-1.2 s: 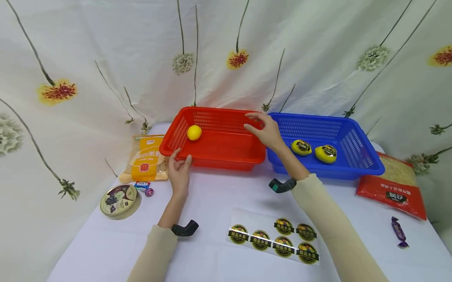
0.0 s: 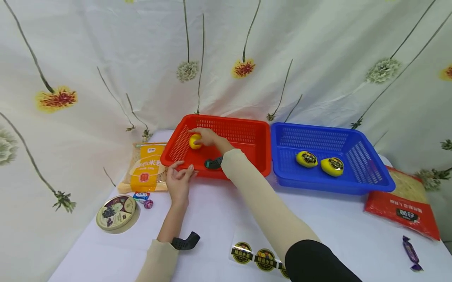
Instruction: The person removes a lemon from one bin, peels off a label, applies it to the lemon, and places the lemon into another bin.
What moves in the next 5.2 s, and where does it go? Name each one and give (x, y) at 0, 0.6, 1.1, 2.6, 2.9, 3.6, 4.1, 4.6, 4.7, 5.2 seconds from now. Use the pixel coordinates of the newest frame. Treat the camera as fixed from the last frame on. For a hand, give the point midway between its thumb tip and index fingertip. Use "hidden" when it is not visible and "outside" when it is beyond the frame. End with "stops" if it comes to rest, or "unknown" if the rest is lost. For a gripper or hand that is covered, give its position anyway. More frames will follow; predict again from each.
yellow lemon: (195, 141) (195, 144) (200, 139) (277, 214) stops
round black and gold label: (292, 242) (292, 242) (292, 242) (292, 242) (292, 242) (292, 242) (291, 243) (292, 243) (295, 238) (288, 217)
left hand: (179, 163) (178, 163) (179, 163) (180, 161) (196, 171) (255, 232) (254, 231) (252, 231) (251, 229) (266, 209)
right hand: (183, 137) (186, 143) (191, 137) (265, 211) (266, 211) (288, 228) (283, 235) (289, 236) (291, 232) (283, 209)

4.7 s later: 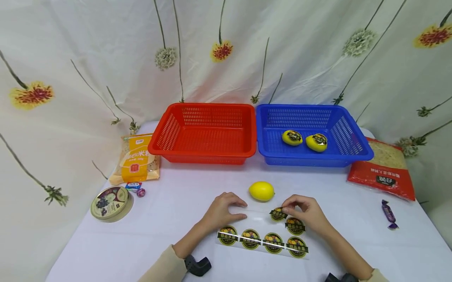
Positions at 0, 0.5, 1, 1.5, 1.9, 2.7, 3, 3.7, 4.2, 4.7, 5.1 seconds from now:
yellow lemon: (262, 191) (261, 191) (260, 191) (260, 191) (260, 191) (260, 191) (261, 192) (261, 192) (261, 194) (262, 193) (285, 145)
round black and gold label: (278, 214) (271, 195) (264, 194) (263, 192) (264, 192) (264, 192) (263, 193) (262, 193) (262, 194) (263, 193) (285, 145)
left hand: (238, 209) (251, 189) (250, 191) (250, 190) (250, 191) (249, 186) (249, 187) (255, 193) (256, 195) (256, 194) (277, 146)
right hand: (274, 208) (265, 188) (256, 186) (256, 190) (254, 192) (255, 189) (257, 188) (260, 189) (271, 183) (329, 153) (328, 152)

